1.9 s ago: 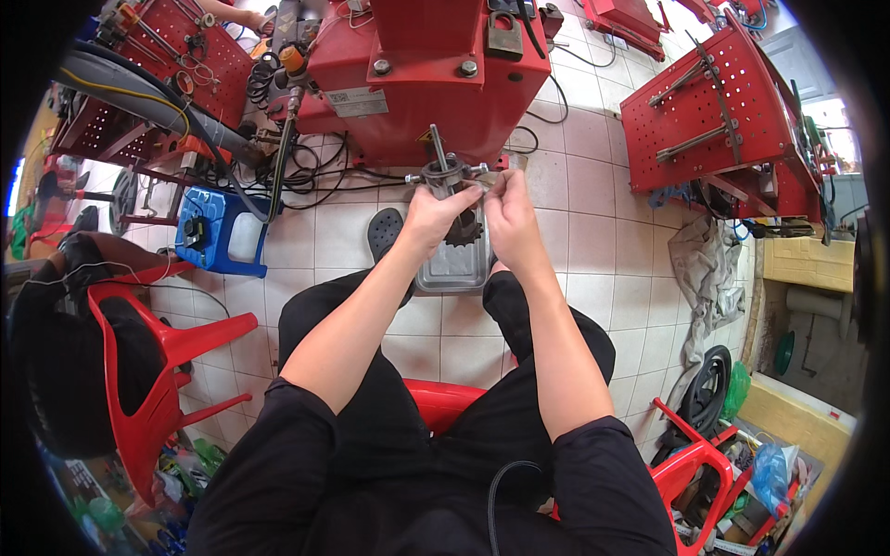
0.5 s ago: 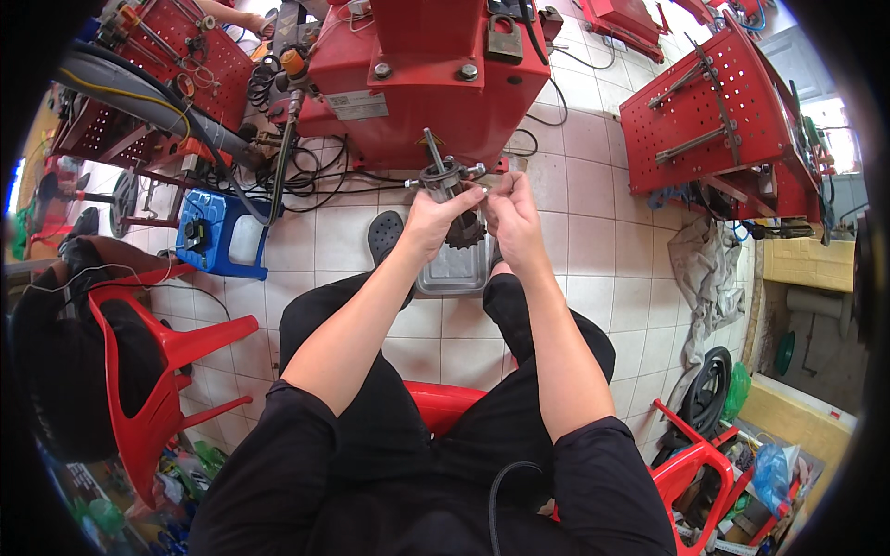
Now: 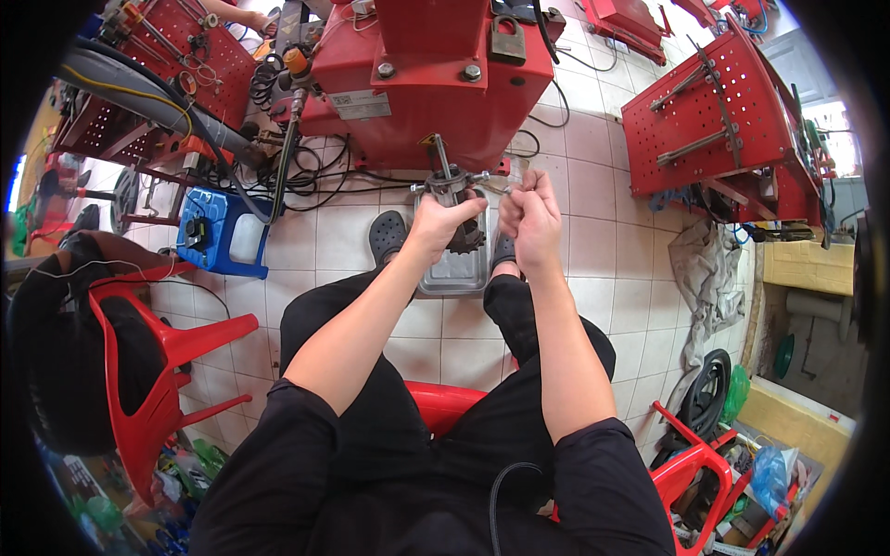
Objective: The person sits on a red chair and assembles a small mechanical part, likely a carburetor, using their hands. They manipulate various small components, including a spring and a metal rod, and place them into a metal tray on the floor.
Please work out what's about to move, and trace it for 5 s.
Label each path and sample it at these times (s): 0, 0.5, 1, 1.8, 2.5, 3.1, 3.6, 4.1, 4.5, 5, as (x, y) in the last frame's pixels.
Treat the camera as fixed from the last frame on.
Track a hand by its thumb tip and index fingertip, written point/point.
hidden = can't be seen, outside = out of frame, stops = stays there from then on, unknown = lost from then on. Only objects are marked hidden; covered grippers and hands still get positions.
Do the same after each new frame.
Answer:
right hand: (511, 192)/(523, 185) (510, 194)/(512, 188) (501, 201)/(500, 193) (501, 191)/(491, 204) (499, 187)/(492, 201) (512, 184)/(498, 200) (504, 188)/(497, 198) (478, 202)/(492, 206) (478, 207)/(496, 209) (482, 210)/(499, 205)

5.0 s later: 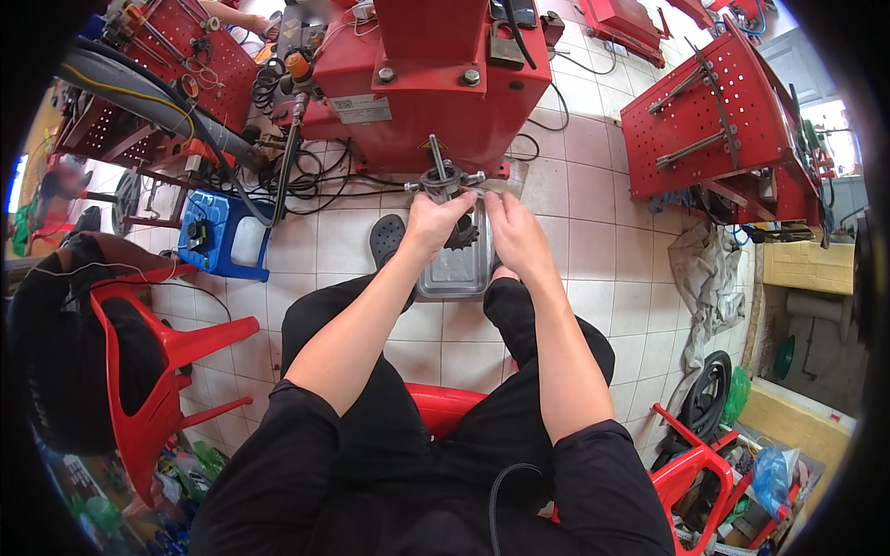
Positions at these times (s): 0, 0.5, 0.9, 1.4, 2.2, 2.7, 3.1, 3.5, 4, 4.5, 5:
small silver wrench: (485, 195) (486, 197) (487, 197) (485, 196) (485, 196) (482, 194) (484, 195) (485, 194) (491, 192) (521, 209) (502, 204)
right hand: (481, 213)/(497, 208) (475, 209)/(492, 214) (476, 212)/(491, 218) (477, 214)/(490, 217) (475, 219)/(492, 216) (490, 200)/(488, 199) (487, 202)/(486, 203) (490, 201)/(485, 206) (496, 195)/(497, 203) (529, 184)/(523, 206) (499, 197)/(487, 187)

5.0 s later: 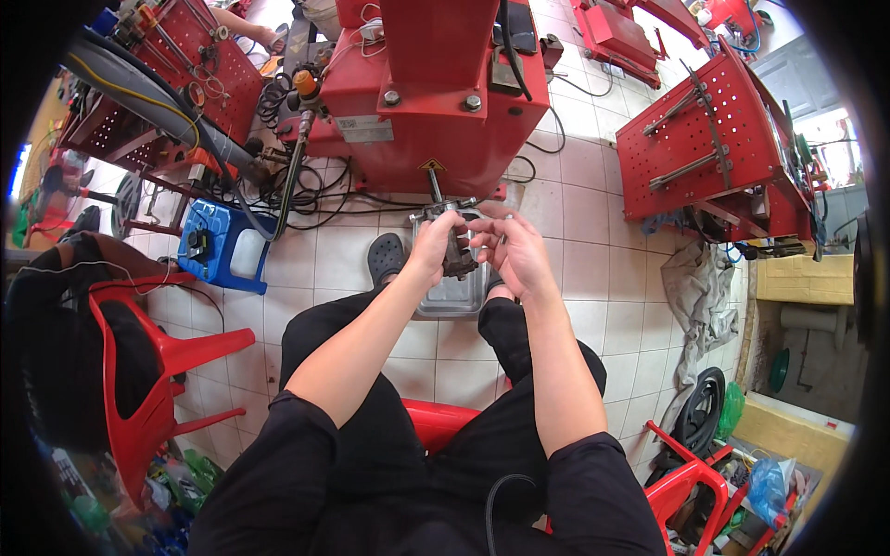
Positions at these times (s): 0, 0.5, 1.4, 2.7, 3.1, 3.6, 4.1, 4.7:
metal puller assembly with sprocket: (448, 220) (457, 223) (472, 210) (477, 216) (476, 216) (442, 203) (442, 218) (469, 255)
small silver wrench: (501, 227) (495, 221) (503, 218) (507, 222) (507, 223) (540, 217) (491, 245) (463, 233)
left hand: (457, 215)/(464, 222) (462, 228)/(469, 223) (480, 222)/(473, 209) (484, 232)/(476, 217) (483, 229)/(477, 222) (446, 198)/(449, 198) (445, 212)/(446, 216) (466, 251)/(472, 255)
right hand: (498, 220)/(486, 210) (491, 218)/(480, 220) (496, 215)/(494, 211) (494, 220)/(510, 220) (492, 224)/(507, 223) (519, 214)/(526, 214) (493, 231)/(483, 227) (465, 234)/(469, 230)

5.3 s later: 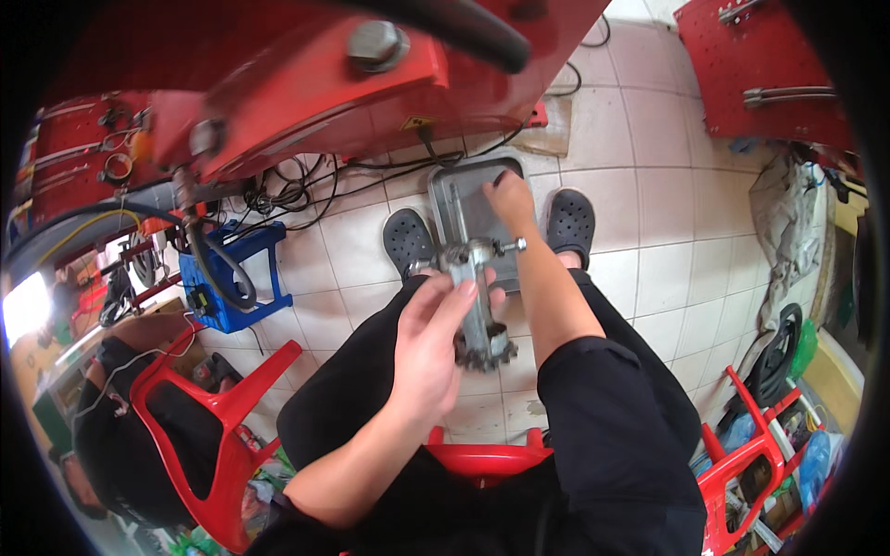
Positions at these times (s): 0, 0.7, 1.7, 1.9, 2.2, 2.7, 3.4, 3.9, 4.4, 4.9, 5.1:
metal puller assembly with sprocket: (471, 285) (523, 287) (507, 273) (509, 274) (512, 269) (501, 270) (511, 271) (507, 272) (510, 273) (515, 268) (515, 265)
small dark metal tool: (498, 179) (543, 324) (516, 308) (515, 313) (520, 305) (513, 306) (518, 300) (515, 301) (518, 304) (520, 299) (520, 296)
left hand: (465, 284)/(477, 267) (518, 290)/(516, 263) (516, 291)/(511, 266) (512, 286)/(508, 262) (516, 289)/(519, 265) (499, 279)/(500, 268) (503, 280)/(509, 266) (503, 280)/(509, 265) (510, 281)/(512, 275) (513, 285)/(518, 270) (514, 283)/(516, 268)
right hand: (489, 184)/(502, 183) (556, 302)/(553, 299) (537, 269)/(555, 291) (537, 272)/(557, 292) (543, 262)/(552, 284) (521, 275)/(521, 283) (540, 264)/(560, 293) (535, 270)/(563, 296) (534, 271)/(548, 296) (537, 271)/(543, 284) (537, 268)/(544, 280)

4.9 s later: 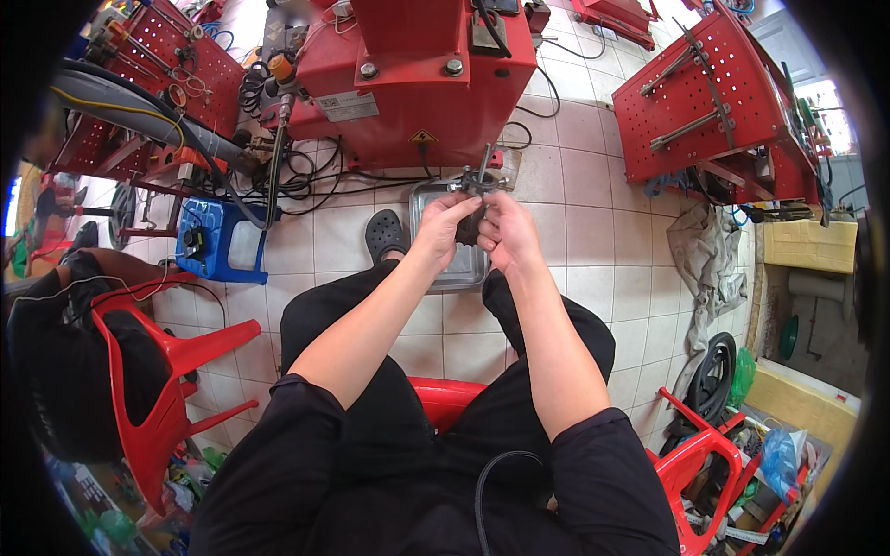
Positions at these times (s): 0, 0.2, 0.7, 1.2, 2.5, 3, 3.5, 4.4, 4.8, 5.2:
metal puller assembly with sprocket: (478, 192) (478, 192) (476, 191) (476, 188) (476, 189) (446, 217) (416, 302) stops
left hand: (477, 199)/(479, 197) (478, 200)/(478, 198) (474, 195)/(478, 192) (471, 191)/(473, 189) (472, 190)/(473, 189) (442, 217)/(451, 212) (413, 298)/(416, 293) (414, 290)/(414, 293) (414, 297)/(413, 296) (411, 293)/(413, 286)
right hand: (491, 195)/(494, 202) (490, 196)/(494, 202) (492, 189)/(500, 203) (494, 186)/(501, 203) (488, 187)/(500, 202) (463, 214)/(472, 227) (440, 293)/(450, 310) (444, 293)/(447, 298) (439, 299)/(444, 300) (432, 302)/(441, 309)

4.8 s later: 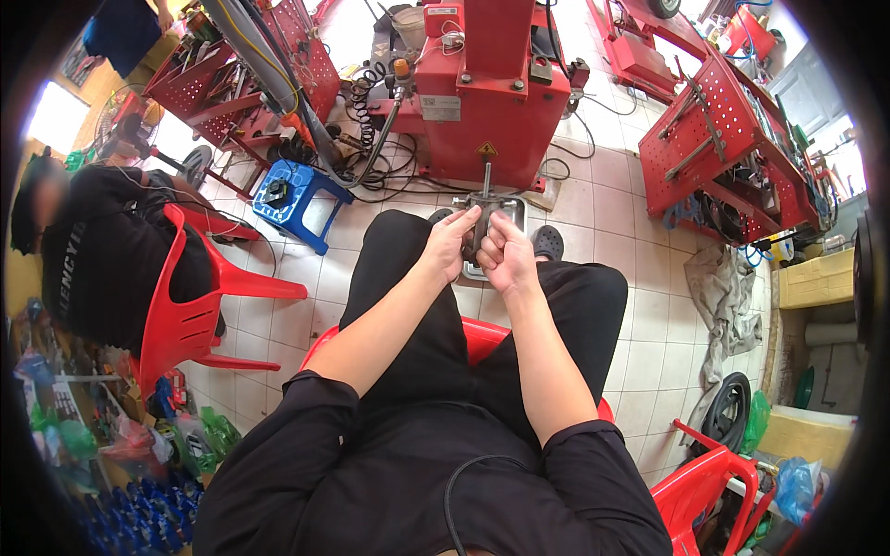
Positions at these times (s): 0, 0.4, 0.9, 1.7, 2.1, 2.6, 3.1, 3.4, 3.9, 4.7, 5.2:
right hand: (495, 214)/(498, 216) (490, 214)/(496, 220) (490, 214)/(490, 214) (494, 215)/(495, 221) (511, 216)/(495, 216) (505, 197)/(505, 186) (497, 210)/(499, 197) (496, 212)/(498, 199) (498, 201)/(514, 217) (499, 214)/(515, 211) (499, 215)/(517, 213)

